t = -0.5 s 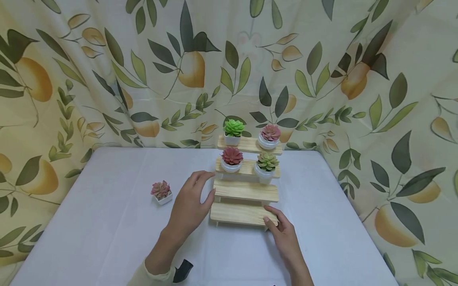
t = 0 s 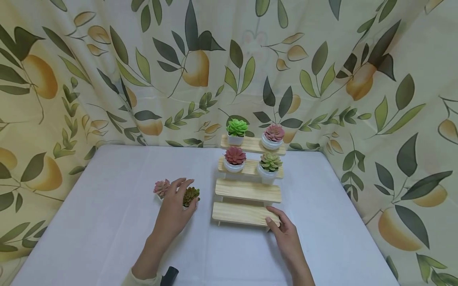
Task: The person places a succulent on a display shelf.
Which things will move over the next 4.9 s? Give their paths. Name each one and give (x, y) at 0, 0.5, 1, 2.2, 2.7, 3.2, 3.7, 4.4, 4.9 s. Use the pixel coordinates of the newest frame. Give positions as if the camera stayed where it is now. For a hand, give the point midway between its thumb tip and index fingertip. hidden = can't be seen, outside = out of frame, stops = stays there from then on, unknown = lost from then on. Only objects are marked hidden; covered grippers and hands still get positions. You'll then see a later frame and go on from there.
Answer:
green-brown succulent in round white pot: (190, 198) (190, 198) (189, 199) (191, 195) (203, 187) (218, 180) (230, 183) stops
left hand: (204, 190) (199, 196) (201, 199) (203, 196) (216, 187) (230, 181) (241, 183) (244, 186) (244, 186)

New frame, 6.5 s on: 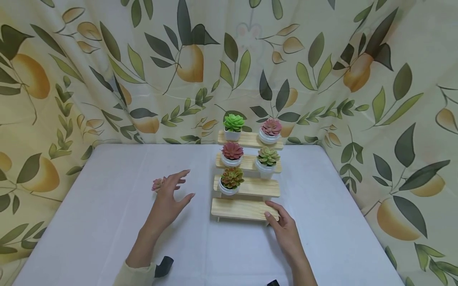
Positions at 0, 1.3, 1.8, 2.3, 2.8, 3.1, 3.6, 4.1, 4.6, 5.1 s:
pink succulent in square white pot: (159, 186) (159, 186) (159, 186) (163, 188) (169, 187) (179, 184) (202, 181) (220, 179) (253, 181) (273, 193)
left hand: (201, 183) (168, 188) (173, 187) (174, 188) (181, 186) (191, 184) (213, 182) (231, 180) (264, 183) (283, 194)

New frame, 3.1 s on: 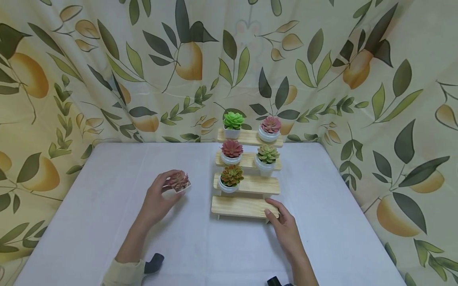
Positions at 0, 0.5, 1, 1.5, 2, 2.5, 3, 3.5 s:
pink succulent in square white pot: (179, 182) (202, 179) (220, 177) (252, 179) (272, 190) (268, 186) (268, 182) (269, 181)
left hand: (191, 183) (213, 180) (231, 178) (264, 181) (282, 191) (279, 187) (279, 183) (278, 181)

